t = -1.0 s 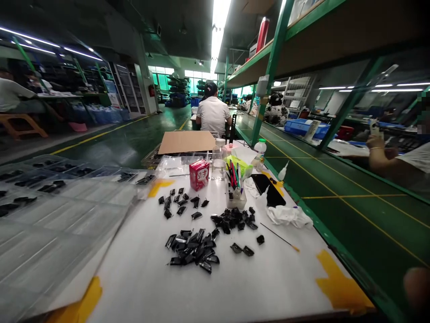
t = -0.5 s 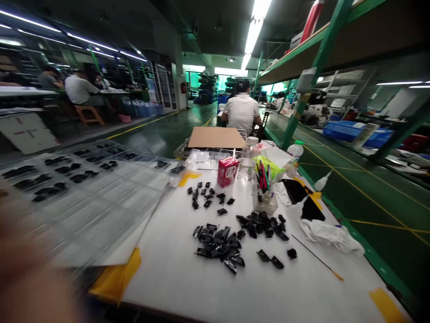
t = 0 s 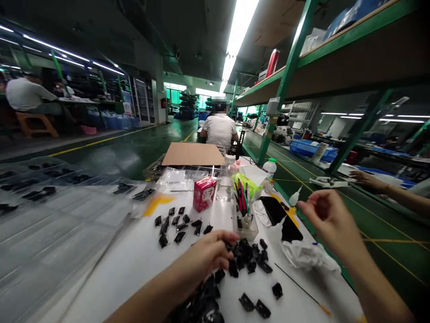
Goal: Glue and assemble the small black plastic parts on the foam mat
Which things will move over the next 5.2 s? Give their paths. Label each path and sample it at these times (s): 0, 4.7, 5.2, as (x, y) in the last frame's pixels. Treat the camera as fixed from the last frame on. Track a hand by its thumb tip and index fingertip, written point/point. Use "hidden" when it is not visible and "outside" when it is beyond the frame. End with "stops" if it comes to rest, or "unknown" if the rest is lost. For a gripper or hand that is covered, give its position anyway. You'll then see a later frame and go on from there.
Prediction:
left hand: (229, 259)/(238, 243) (258, 305)/(263, 289) (258, 304)/(264, 291)

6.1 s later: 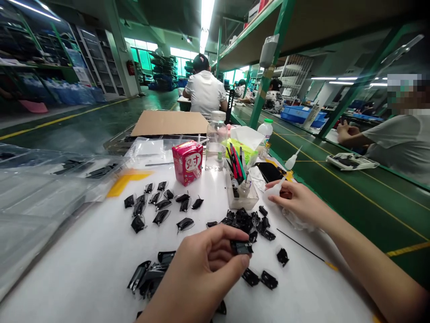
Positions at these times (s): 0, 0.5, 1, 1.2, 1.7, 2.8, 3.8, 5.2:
white glue squeeze bottle: (274, 192) (271, 195) (268, 199) stops
curved black plastic shell: (242, 248) (226, 228) (219, 219) (220, 219) (221, 220) (222, 220) (220, 220) (216, 215)
thin metal tool: hidden hidden (279, 212) (264, 240) (258, 241) (262, 243) (249, 184) (249, 184)
left hand: (255, 258)/(250, 247) (239, 236)/(237, 226) (230, 224)/(228, 216) (231, 221)/(226, 212) (233, 225)/(227, 213) (233, 227)/(229, 217) (230, 223)/(228, 215) (227, 219)/(224, 212)
right hand: (267, 194)/(270, 187) (234, 179)/(249, 185) (284, 183)/(296, 198) (261, 210)/(277, 225) (252, 214)/(268, 228) (252, 215)/(272, 228) (256, 197)/(258, 188) (263, 272)/(244, 275)

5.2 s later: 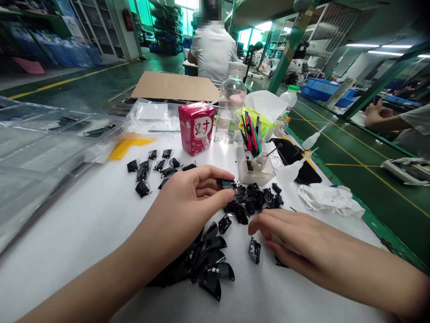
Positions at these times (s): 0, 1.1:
right hand: (273, 245)/(251, 246) (260, 248)/(243, 252)

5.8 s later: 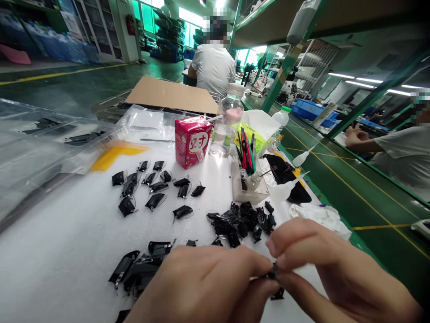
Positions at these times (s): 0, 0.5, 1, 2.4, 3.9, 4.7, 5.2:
curved black plastic shell: hidden (265, 260) (270, 262) (267, 287) (231, 218) (246, 232) (265, 264)
thin black rod with orange tip: hidden hidden hidden hidden (333, 262) (289, 230) (287, 263)

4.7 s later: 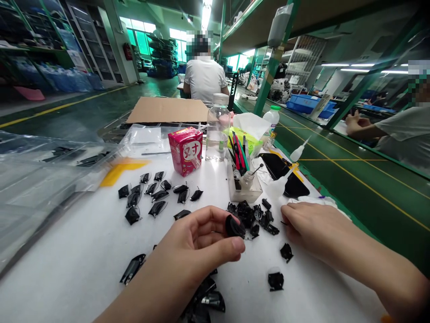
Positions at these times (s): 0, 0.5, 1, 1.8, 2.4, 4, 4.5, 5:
curved black plastic shell: (234, 227) (252, 253) (253, 257) (249, 253) (253, 254) (196, 197) hidden hidden
thin black rod with orange tip: (285, 223) (263, 248) hidden hidden hidden (311, 246) stops
left hand: (255, 246)/(240, 230) (268, 281)/(268, 284) (261, 269)/(263, 287) (252, 261)/(255, 273) (262, 268)/(259, 257) (196, 193)/(193, 199) unknown
right hand: (295, 224)/(295, 231) (278, 254)/(273, 260) (272, 257)/(262, 261) (267, 258)/(253, 250) (272, 250)/(262, 261) unknown

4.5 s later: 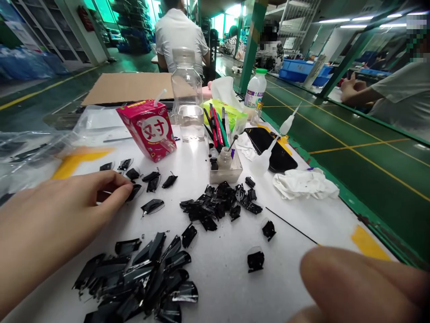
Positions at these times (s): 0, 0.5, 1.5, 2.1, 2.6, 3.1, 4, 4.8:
white glue squeeze bottle: (261, 163) (261, 163) (261, 163) (261, 163) (270, 152) (237, 252) (243, 228) (256, 205)
curved black plastic shell: hidden hidden hidden (184, 240) (184, 240) (184, 240) (184, 240) (211, 250)

